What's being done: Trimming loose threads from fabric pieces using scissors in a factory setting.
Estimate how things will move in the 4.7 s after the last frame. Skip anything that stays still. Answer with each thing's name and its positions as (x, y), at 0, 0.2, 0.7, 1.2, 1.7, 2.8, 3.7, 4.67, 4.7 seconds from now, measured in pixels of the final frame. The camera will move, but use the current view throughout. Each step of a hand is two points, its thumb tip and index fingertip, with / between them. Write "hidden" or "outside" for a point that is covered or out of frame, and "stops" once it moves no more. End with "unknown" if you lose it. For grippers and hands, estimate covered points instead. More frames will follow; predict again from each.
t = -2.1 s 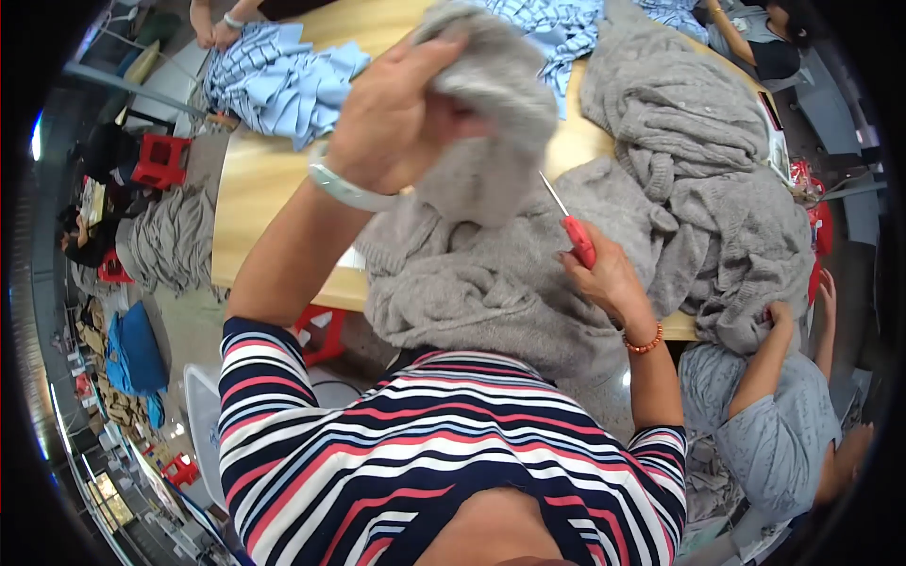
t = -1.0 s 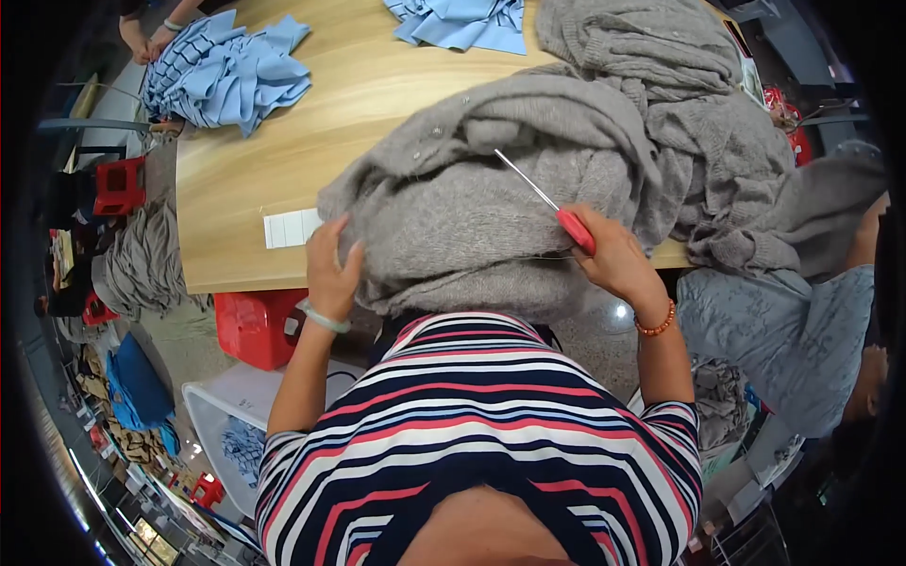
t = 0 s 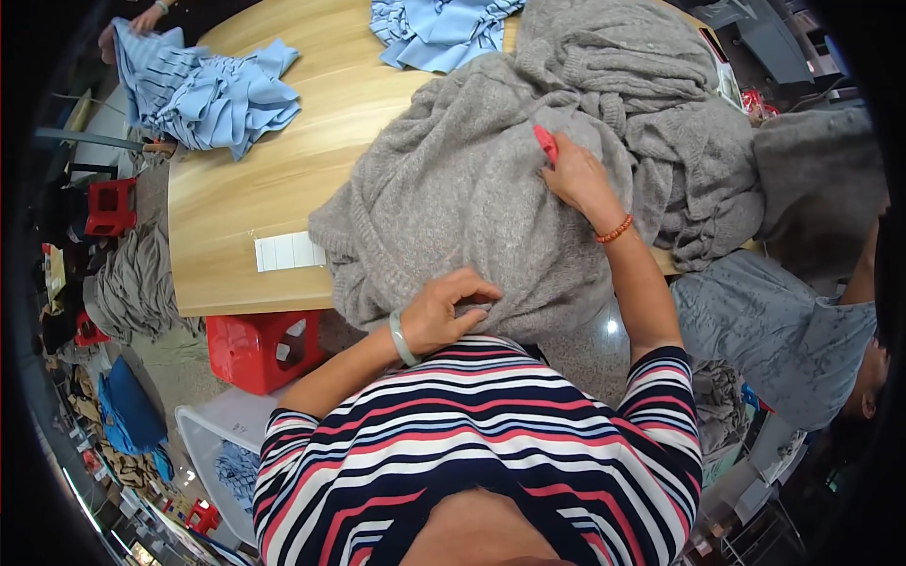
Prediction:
red-handled scissors: (545, 139) (626, 139) (647, 256) (665, 274) (588, 188) (761, 244) (612, 182) (681, 160) (685, 181)
gray knit cardigan: (488, 198) (501, 201) (511, 208) (500, 193) (487, 190) (593, 216) (501, 187) (532, 211) (531, 216)
left hand: (480, 311)/(494, 291) (460, 311)/(476, 291) (482, 305)/(484, 266) (509, 293)/(522, 293) (527, 349)/(535, 331) (528, 301)/(540, 243) (405, 217)/(420, 209) (456, 310)/(455, 293) (450, 312)/(449, 294)
right hand: (544, 165)/(560, 142) (621, 172)/(629, 150) (632, 286)/(649, 265) (641, 306)/(656, 267) (579, 212)/(594, 194) (744, 236)/(753, 203) (611, 217)/(613, 183) (647, 189)/(656, 152) (658, 215)/(668, 178)

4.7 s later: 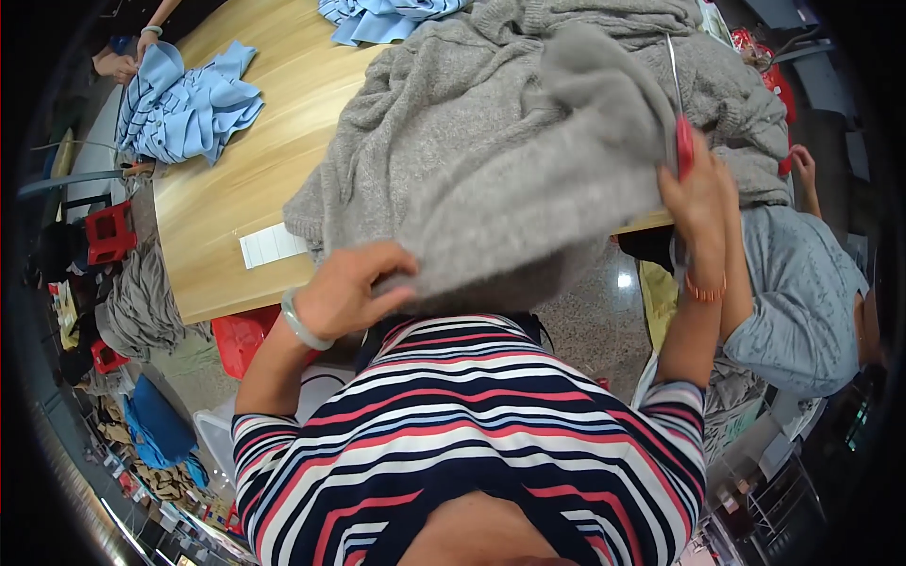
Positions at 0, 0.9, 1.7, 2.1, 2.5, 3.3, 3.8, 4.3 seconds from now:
red-handled scissors: (682, 125) (543, 318) (542, 277) (510, 250) (538, 234) (557, 218) (589, 213) (587, 151)
gray knit cardigan: (503, 177) (493, 177) (490, 171) (482, 162) (485, 161) (481, 161) (474, 158) (493, 192)
left hand: (421, 291)/(420, 271) (462, 243)/(467, 240) (425, 183)/(428, 183) (433, 184)/(435, 184) (462, 152)/(464, 153) (492, 154)/(491, 155) (502, 126)/(497, 128) (482, 174)/(482, 160)
right hand: (655, 164)/(662, 122) (557, 342)/(552, 301) (555, 308)/(547, 270) (533, 276)/(524, 240) (548, 263)/(542, 227) (564, 250)/(563, 215) (596, 243)/(596, 211) (597, 183)/(595, 153)

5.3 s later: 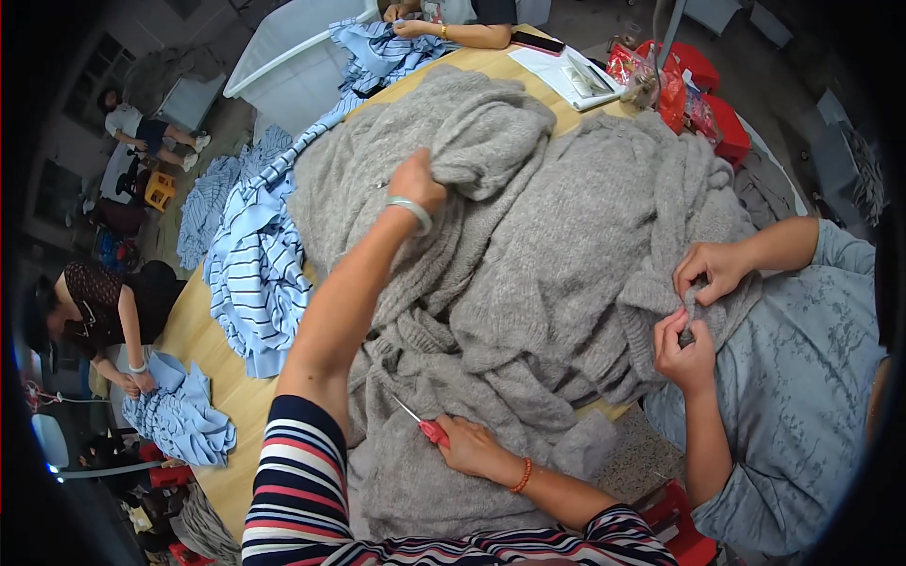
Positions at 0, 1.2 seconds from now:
red-handled scissors: (423, 424) (396, 508)
gray knit cardigan: (425, 177) (310, 412)
gray knit cardigan: (460, 453) (399, 484)
left hand: (439, 181)/(425, 149) outside/(360, 553)
right hand: (440, 440)/(443, 427) (414, 525)/(392, 501)

